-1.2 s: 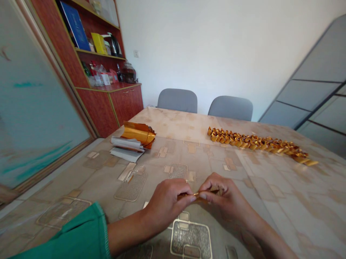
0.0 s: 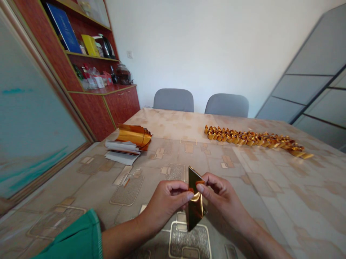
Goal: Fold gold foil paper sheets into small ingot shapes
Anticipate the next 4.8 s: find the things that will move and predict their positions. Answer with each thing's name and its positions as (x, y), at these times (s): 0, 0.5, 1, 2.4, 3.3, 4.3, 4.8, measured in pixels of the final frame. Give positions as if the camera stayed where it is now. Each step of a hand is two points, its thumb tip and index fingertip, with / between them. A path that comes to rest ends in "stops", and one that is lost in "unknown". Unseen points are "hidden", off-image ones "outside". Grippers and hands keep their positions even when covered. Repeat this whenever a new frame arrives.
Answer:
folded gold foil piece: (195, 197) (187, 184) (189, 181) (188, 189) (186, 190) (187, 180) (188, 183)
left hand: (197, 194)/(195, 199) (188, 179)/(186, 184) (191, 181)/(189, 186) (188, 183)/(182, 175) (191, 188)/(186, 181) (192, 187)/(190, 178) (192, 185)/(191, 184)
right hand: (200, 184)/(200, 192) (192, 190)/(198, 198) (186, 194)/(186, 199) (197, 204)/(192, 202) (188, 207)/(183, 202) (193, 188)/(196, 188) (192, 191)/(198, 195)

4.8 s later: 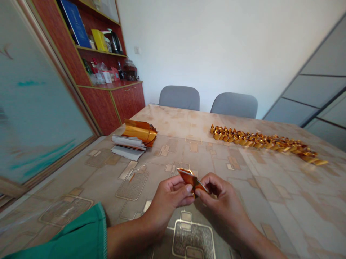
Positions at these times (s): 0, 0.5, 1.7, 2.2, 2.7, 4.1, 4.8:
left hand: (198, 185)/(196, 183) (199, 189)/(198, 186) (201, 190)/(198, 187) (194, 183)/(191, 181) (195, 182)/(193, 182) (195, 184)/(188, 173) (192, 181)/(189, 180)

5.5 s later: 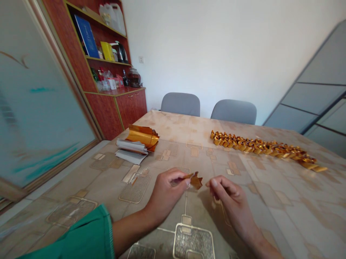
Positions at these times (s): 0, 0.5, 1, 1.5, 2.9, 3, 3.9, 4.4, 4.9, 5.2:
folded gold foil piece: (195, 180) (198, 198) (194, 194) (194, 195) (197, 187) (197, 188) (197, 188) (193, 186) (195, 195) (197, 187)
left hand: (191, 181)/(193, 185) (196, 189)/(194, 193) (195, 184)/(192, 189) (196, 188)/(192, 193) (197, 191)/(200, 197) (197, 194)/(202, 199) (197, 188)/(196, 193) (191, 180)/(190, 184) (194, 184)/(192, 189) (197, 188)/(198, 193)
right hand: (212, 180)/(207, 191) (206, 200)/(197, 200) (200, 205)/(190, 197) (196, 209)/(186, 204) (197, 192)/(204, 198) (196, 194)/(203, 199) (199, 193)/(203, 192) (208, 193)/(196, 189) (203, 205)/(196, 204) (201, 195)/(206, 203)

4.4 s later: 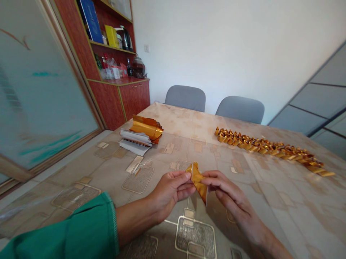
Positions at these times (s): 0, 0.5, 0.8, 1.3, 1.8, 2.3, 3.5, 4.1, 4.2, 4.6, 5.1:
folded gold foil piece: (198, 181) (200, 189) (201, 182) (201, 182) (202, 182) (200, 184) (198, 182) (200, 188) (200, 187) (201, 188) (197, 177)
left hand: (196, 175)/(194, 178) (199, 179)/(196, 184) (203, 184)/(202, 188) (204, 188)/(205, 192) (204, 186)/(201, 190) (202, 184)/(200, 188) (199, 182)/(189, 184) (201, 188)/(193, 188) (201, 187)/(193, 187) (203, 189)/(196, 188) (198, 180)/(194, 179)
right hand: (214, 189)/(202, 185) (208, 200)/(201, 198) (206, 191)/(210, 198) (202, 189)/(208, 197) (201, 189)/(209, 188) (201, 189)/(202, 197) (201, 190)/(201, 202) (201, 190)/(201, 200) (201, 190)/(200, 199) (200, 191)/(198, 199) (208, 185)/(206, 202)

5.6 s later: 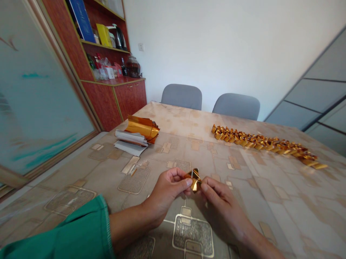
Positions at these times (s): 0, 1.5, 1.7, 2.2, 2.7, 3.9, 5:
folded gold foil piece: (195, 181) (203, 187) (202, 186) (203, 185) (206, 197) (205, 199) (199, 196)
left hand: (196, 182)/(188, 182) (195, 188)/(195, 192) (195, 187)/(195, 190) (198, 181)/(193, 185) (201, 194)/(191, 194) unknown
right hand: (199, 185)/(199, 200) (198, 191)/(195, 190) (198, 191)/(196, 191) (212, 181)/(197, 188) (203, 192)/(201, 202) (211, 189)/(208, 201) (203, 187)/(203, 199)

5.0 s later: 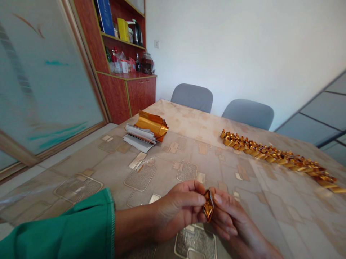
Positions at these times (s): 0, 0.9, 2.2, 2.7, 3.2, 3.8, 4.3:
folded gold foil piece: (208, 205) (205, 202) (207, 200) (203, 205) (210, 199) (208, 202) (207, 192)
left hand: (209, 203)/(203, 194) (211, 201)/(201, 191) (204, 188)/(202, 191) (207, 206)/(201, 192) (206, 195)/(204, 190) (207, 195)/(205, 191) (206, 191)/(198, 184)
right hand: (213, 195)/(213, 209) (211, 195)/(219, 217) (212, 196)/(228, 223) (209, 197)/(222, 223) (216, 194)/(227, 217) (213, 196)/(226, 221) (217, 206)/(204, 186)

